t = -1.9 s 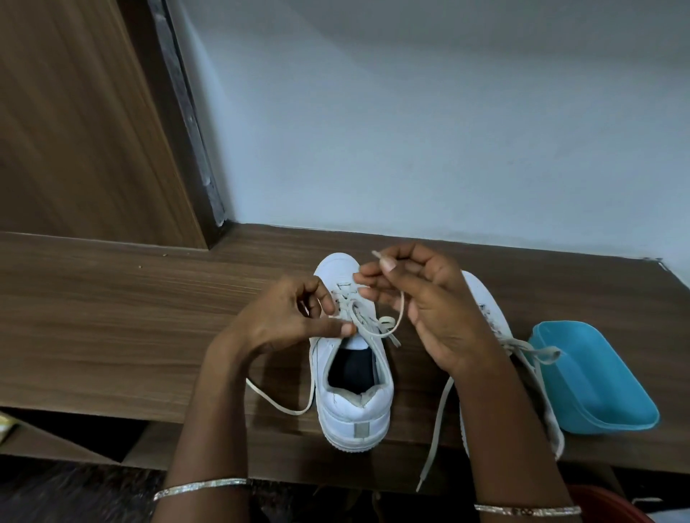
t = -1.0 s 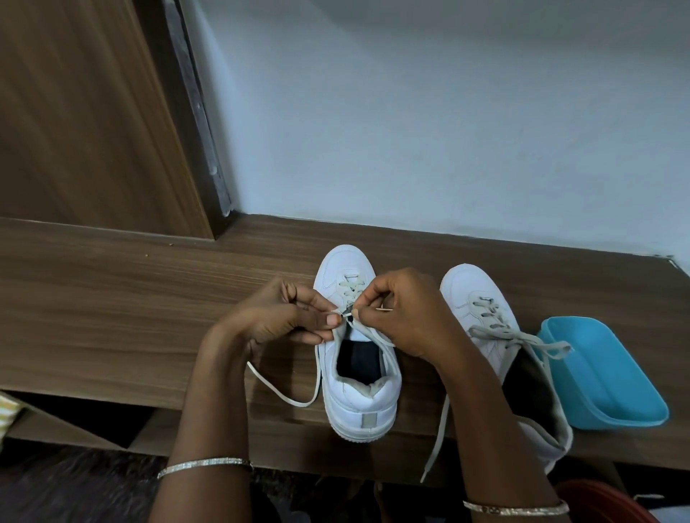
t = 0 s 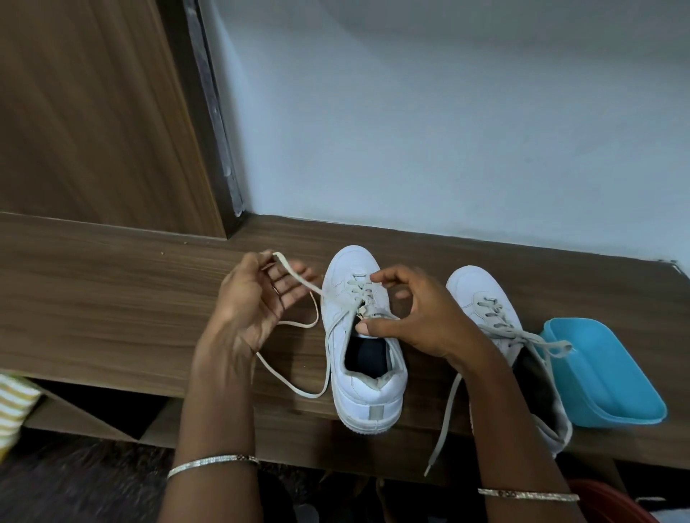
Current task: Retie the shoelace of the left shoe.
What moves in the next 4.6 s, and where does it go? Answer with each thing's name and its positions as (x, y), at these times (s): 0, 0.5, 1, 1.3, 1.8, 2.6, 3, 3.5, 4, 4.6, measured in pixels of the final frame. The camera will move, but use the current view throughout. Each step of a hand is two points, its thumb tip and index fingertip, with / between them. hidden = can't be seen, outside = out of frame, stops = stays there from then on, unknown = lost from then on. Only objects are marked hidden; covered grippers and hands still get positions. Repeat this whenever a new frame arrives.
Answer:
off-white shoelace: (336, 303) (349, 312) (337, 318) (338, 317) (343, 306) (344, 309) (353, 308) stops
left hand: (275, 256)/(280, 260) (338, 319)/(332, 325) (248, 306)/(254, 313) (277, 299)/(262, 305) (340, 303)/(336, 305) (338, 297)/(330, 291) (345, 313)/(346, 315) (344, 315)/(345, 317) (345, 316)/(342, 317) (340, 319)/(338, 319)
right hand: (358, 327)/(371, 279) (367, 337)/(384, 294) (383, 331)/(400, 301) (382, 332)/(396, 302) (374, 327)/(389, 300) (386, 333)/(386, 299) (386, 335)/(375, 299) (386, 334)/(376, 313) (368, 305)/(361, 302) (399, 306)/(373, 290)

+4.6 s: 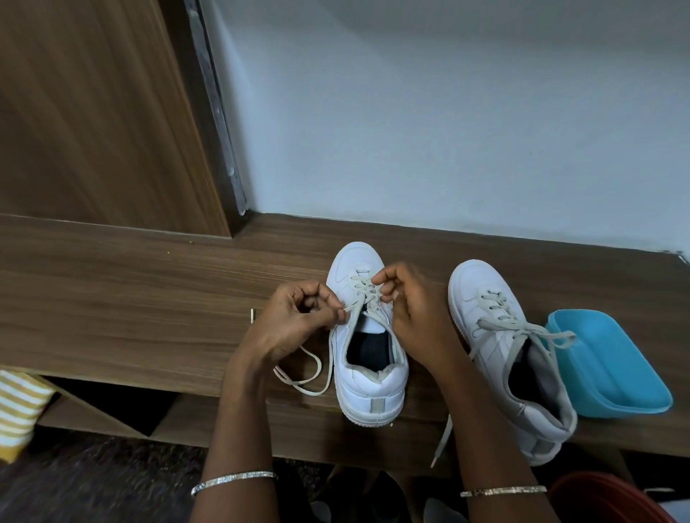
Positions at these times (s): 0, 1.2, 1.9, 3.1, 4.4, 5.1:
left hand: (345, 313)/(343, 314) (348, 312)/(351, 316) (338, 317)/(343, 324) (349, 310)/(350, 306) (337, 300)/(332, 306) (357, 314)/(349, 323)
right hand: (403, 299)/(377, 285) (384, 294)/(377, 292) (380, 303)/(375, 296) (365, 309)/(367, 308) (375, 297)/(368, 290) (357, 319)/(369, 303)

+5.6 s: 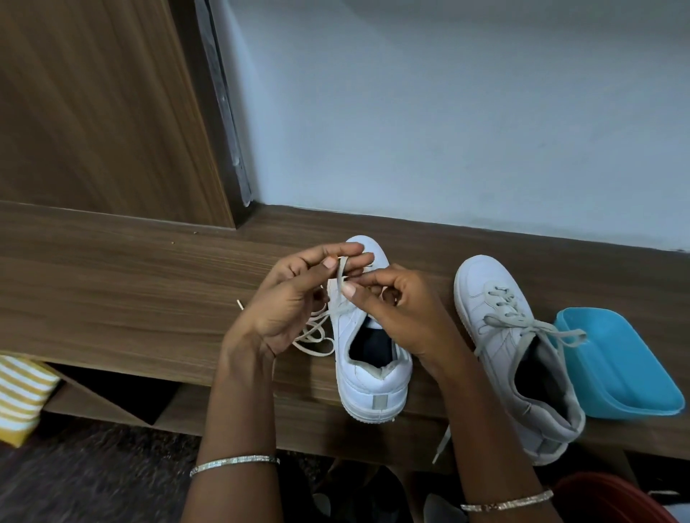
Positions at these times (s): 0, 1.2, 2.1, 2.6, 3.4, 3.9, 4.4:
off-white shoelace: (339, 294) (362, 288) (364, 293) (356, 296) (375, 292) (374, 290) (383, 294)
left hand: (336, 261)/(357, 252) (334, 235)/(342, 235) (364, 277)/(363, 279) (350, 274)/(353, 269) (380, 296)/(381, 288) (376, 277)/(375, 275) (384, 295)/(385, 292)
right hand: (345, 286)/(345, 284) (393, 265)/(390, 278) (379, 275)/(392, 273) (368, 323)/(383, 305) (392, 306)/(391, 302) stops

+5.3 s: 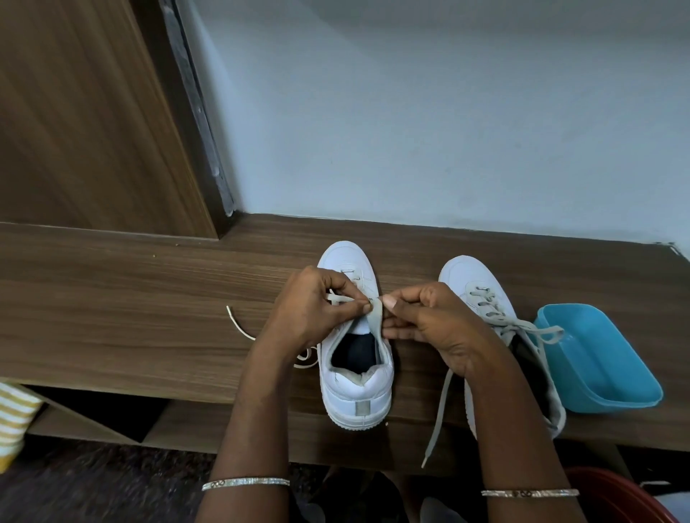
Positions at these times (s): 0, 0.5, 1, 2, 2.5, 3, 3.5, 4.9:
off-white shoelace: (363, 300) (352, 298) (355, 299) (355, 301) (354, 300) (355, 301) (354, 298) (349, 284)
left hand: (370, 305)/(366, 304) (358, 337)/(337, 254) (344, 348)/(322, 274) (338, 321)/(324, 294) (330, 301)/(329, 309) (330, 297)/(329, 314) (313, 285)/(311, 306) (356, 257)/(353, 301)
right hand: (383, 305)/(374, 306) (407, 284)/(400, 281) (441, 264)/(439, 266) (425, 262)/(414, 272) (405, 281)/(401, 295) (411, 295)/(406, 306) (400, 300)/(400, 309) (358, 262)/(343, 274)

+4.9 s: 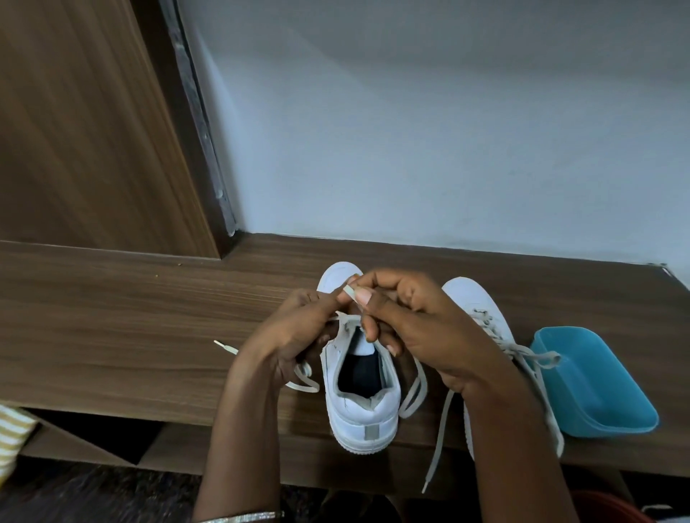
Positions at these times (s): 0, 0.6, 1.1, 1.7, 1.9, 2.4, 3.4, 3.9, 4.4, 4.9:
off-white shoelace: (350, 311) (361, 325) (356, 322) (362, 317) (361, 328) (361, 329) (351, 322) (359, 300) (361, 314) (363, 306)
left hand: (358, 283)/(354, 327) (366, 290)/(352, 321) (362, 278)/(366, 310) (258, 283)/(267, 310) (283, 306)/(282, 318) (343, 326)/(348, 320) (335, 280)/(351, 317) (366, 301)/(366, 320) (360, 308)/(361, 301) (341, 302)/(343, 315)
right hand: (360, 290)/(344, 300) (378, 320)/(356, 329) (348, 325)/(347, 326) (520, 283)/(500, 293) (524, 270)/(519, 313) (510, 300)/(528, 297) (372, 324)/(366, 349) (376, 276)/(370, 298) (372, 294)/(369, 315) (459, 258)/(447, 269)

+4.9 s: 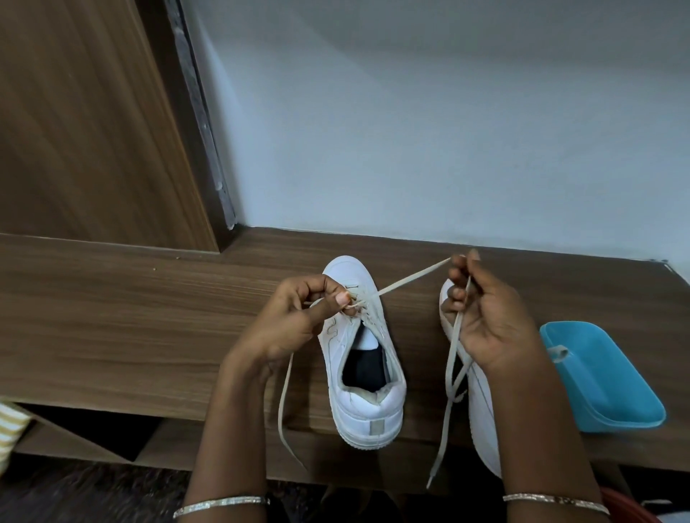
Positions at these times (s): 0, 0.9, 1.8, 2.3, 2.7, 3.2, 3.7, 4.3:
off-white shoelace: (368, 300) (352, 302) (370, 309) (361, 304) (361, 311) (360, 321) stops
left hand: (345, 295)/(347, 308) (346, 286)/(348, 296) (335, 291)/(339, 307) (353, 289)/(353, 299) (329, 307)/(333, 320) (318, 318)/(318, 335) (364, 349)/(352, 307) (344, 321)/(345, 313)
right hand: (465, 251)/(453, 262) (339, 310)/(354, 318) (548, 267)/(543, 267) (356, 311)/(362, 310) (414, 292)/(410, 300) (431, 320)/(432, 332) (368, 347)/(376, 310) (366, 317)/(379, 310)

